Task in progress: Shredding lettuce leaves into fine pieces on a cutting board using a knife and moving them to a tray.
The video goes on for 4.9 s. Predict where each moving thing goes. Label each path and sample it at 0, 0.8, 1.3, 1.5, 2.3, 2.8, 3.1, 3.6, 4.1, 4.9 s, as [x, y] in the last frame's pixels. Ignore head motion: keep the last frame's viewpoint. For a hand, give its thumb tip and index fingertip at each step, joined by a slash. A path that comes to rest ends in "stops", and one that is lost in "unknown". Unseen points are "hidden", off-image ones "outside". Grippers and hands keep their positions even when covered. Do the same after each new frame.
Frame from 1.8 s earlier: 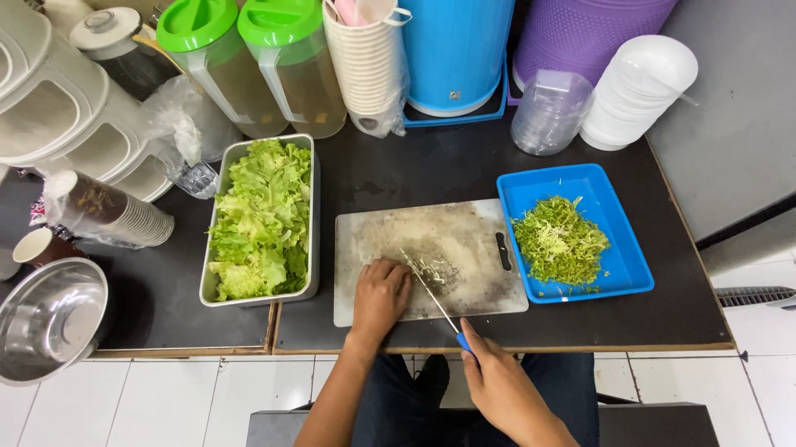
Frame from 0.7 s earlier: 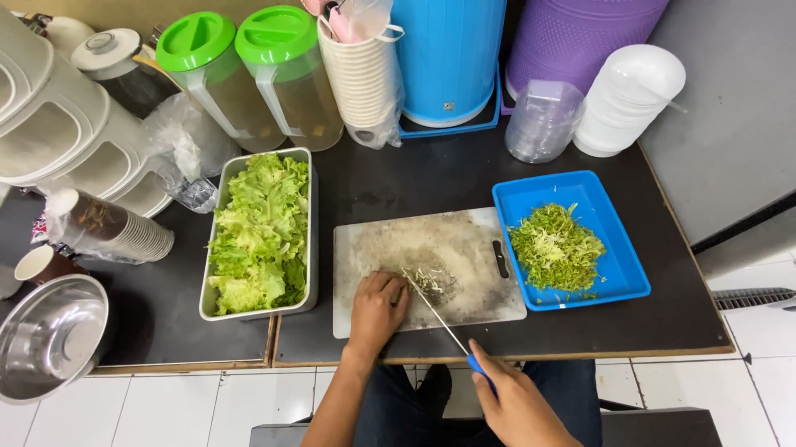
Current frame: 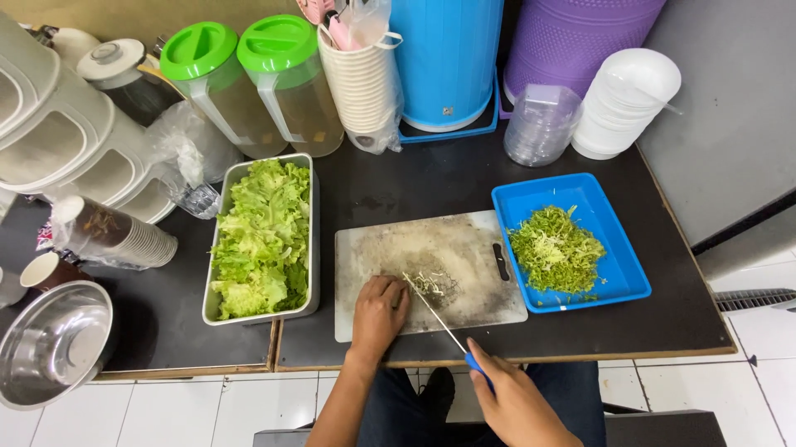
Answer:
blue-handled kitchen knife: [448, 332] [442, 325] [448, 334] [441, 325] [451, 337] [440, 326] [462, 349] [452, 338] [436, 323] [446, 333]
right hand: [472, 375]/[470, 339] [463, 369]/[463, 333] [474, 382]/[471, 344] [465, 369]/[462, 333] [480, 387]/[477, 349] [464, 369]/[461, 333] [493, 398]/[489, 358] [481, 387]/[478, 350] [459, 363]/[458, 331] [474, 377]/[470, 341]

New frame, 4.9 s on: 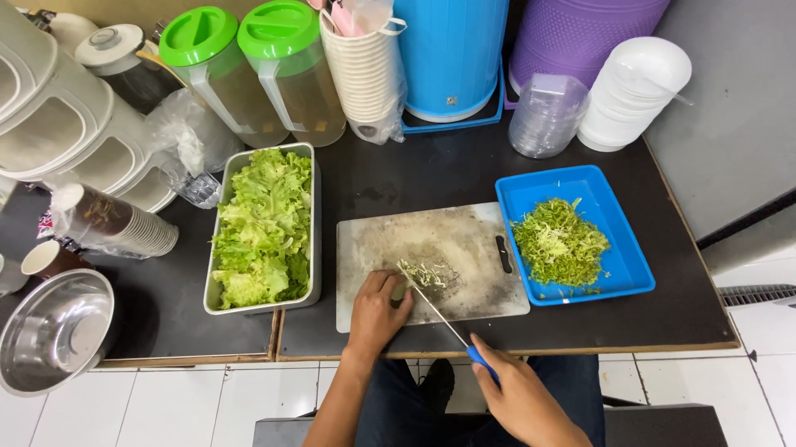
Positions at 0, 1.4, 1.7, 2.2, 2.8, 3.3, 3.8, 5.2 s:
blue-handled kitchen knife: [448, 324] [443, 319] [461, 338] [438, 320] [438, 321] [457, 336] [457, 340] [461, 346]
right hand: [475, 367]/[472, 333] [468, 357]/[466, 327] [491, 380]/[486, 347] [463, 360]/[461, 329] [463, 359]/[462, 330] [486, 380]/[481, 347] [485, 383]/[483, 350] [492, 392]/[488, 361]

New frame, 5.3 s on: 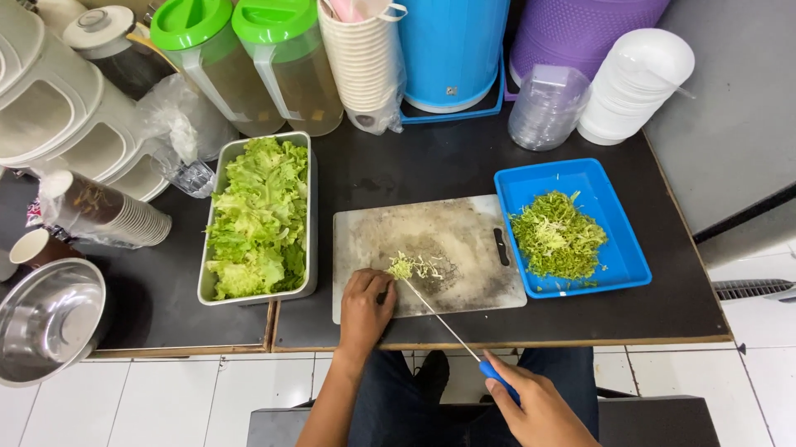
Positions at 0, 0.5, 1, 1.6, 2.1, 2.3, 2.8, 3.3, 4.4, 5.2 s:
blue-handled kitchen knife: [458, 339] [445, 327] [425, 314] [430, 319] [451, 339] [428, 318] [452, 340] [444, 333] [419, 318] [420, 318]
left hand: [392, 282]/[392, 278] [391, 283]/[392, 280] [392, 285]/[391, 282] [389, 285]/[389, 279] [389, 284]/[387, 284] [388, 285]/[388, 281] [386, 285]/[385, 283] [385, 284]/[383, 286] [382, 289]/[382, 286] [378, 291]/[379, 288]
right hand: [488, 383]/[482, 350] [473, 368]/[470, 337] [448, 350]/[449, 320] [454, 354]/[454, 326] [480, 379]/[475, 347] [452, 354]/[452, 326] [481, 382]/[478, 349] [474, 374]/[469, 343] [442, 351]/[443, 323] [443, 352]/[445, 325]

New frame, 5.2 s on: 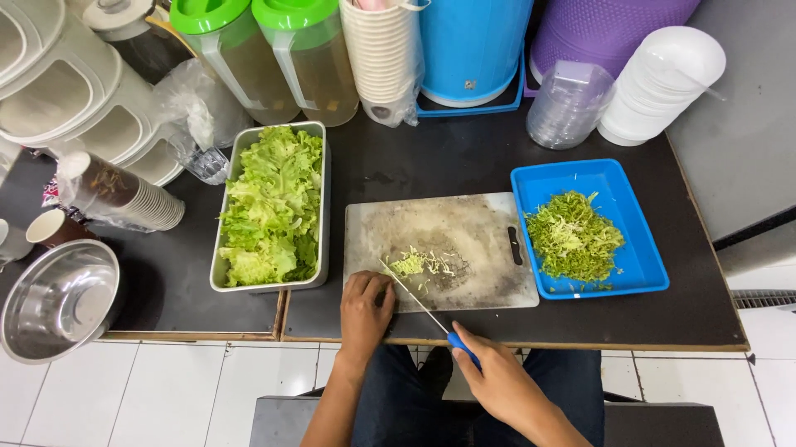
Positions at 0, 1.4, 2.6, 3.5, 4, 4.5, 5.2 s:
blue-handled kitchen knife: [430, 314] [422, 315] [433, 328] [413, 315] [426, 329] [436, 337] [440, 324]
left hand: [390, 285]/[390, 282] [388, 286]/[386, 283] [379, 286]/[374, 283] [374, 293]/[373, 282] [373, 290]/[370, 284] [371, 291]/[366, 281] [379, 284]/[372, 272]
right hand: [454, 349]/[455, 322] [445, 350]/[446, 321] [459, 364]/[456, 333] [438, 348]/[438, 321] [454, 366]/[450, 337] [464, 374]/[458, 342] [465, 358]/[462, 328]

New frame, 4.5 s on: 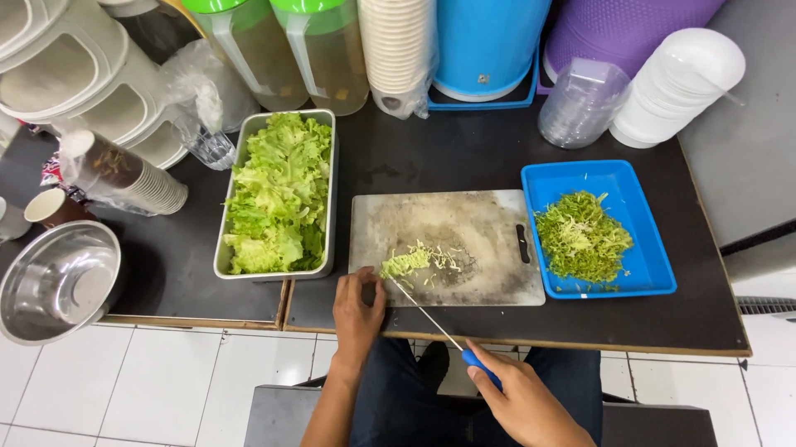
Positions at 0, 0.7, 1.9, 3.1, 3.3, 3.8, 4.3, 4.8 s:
blue-handled kitchen knife: [443, 332] [447, 319] [520, 317] [459, 289] [471, 292] [430, 324] [465, 296] [465, 290]
small bunch of pale green lettuce: [408, 261] [413, 257] [448, 260] [422, 255] stops
left hand: [378, 283]/[373, 274] [386, 277]/[379, 264] [464, 286]/[463, 246] [427, 283]/[404, 244] [426, 271]/[408, 238] [351, 265]/[356, 238] [385, 280]/[372, 258] [427, 276]/[407, 232]
right hand: [471, 369]/[464, 337] [472, 354]/[469, 323] [550, 344]/[538, 319] [471, 332]/[472, 299] [481, 326]/[478, 294] [456, 353]/[447, 342] [483, 326]/[477, 307] [484, 319]/[483, 294]

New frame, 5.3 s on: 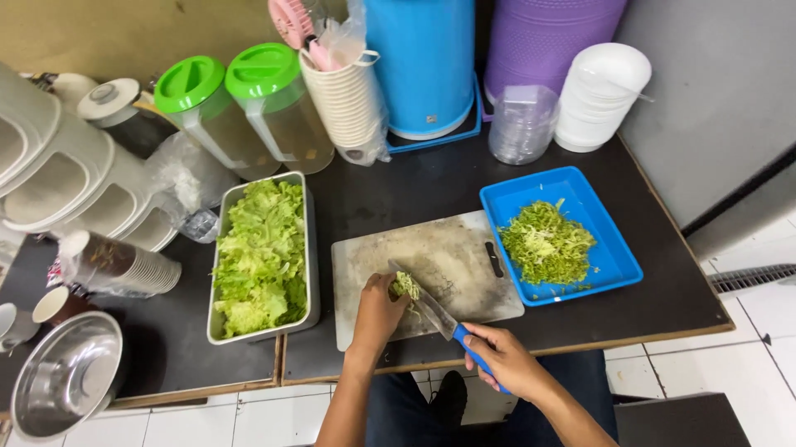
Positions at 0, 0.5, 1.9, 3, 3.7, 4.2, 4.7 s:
blue-handled kitchen knife: [445, 323] [538, 259] [612, 267] [539, 315] [644, 314] [548, 309] [494, 318]
small bunch of pale green lettuce: [405, 287] [503, 212] [529, 213] [526, 223] stops
left hand: [405, 297]/[395, 275] [500, 221]/[494, 196] [557, 230]/[573, 212] [420, 316]/[409, 312] [535, 264]/[560, 228] [453, 278]/[454, 250] [245, 316]/[239, 299]
right hand: [465, 339]/[461, 317] [559, 284]/[562, 259] [632, 301]/[630, 280] [568, 352]/[558, 327] [663, 349]/[651, 329] [571, 344]/[566, 320] [518, 347]/[510, 328]

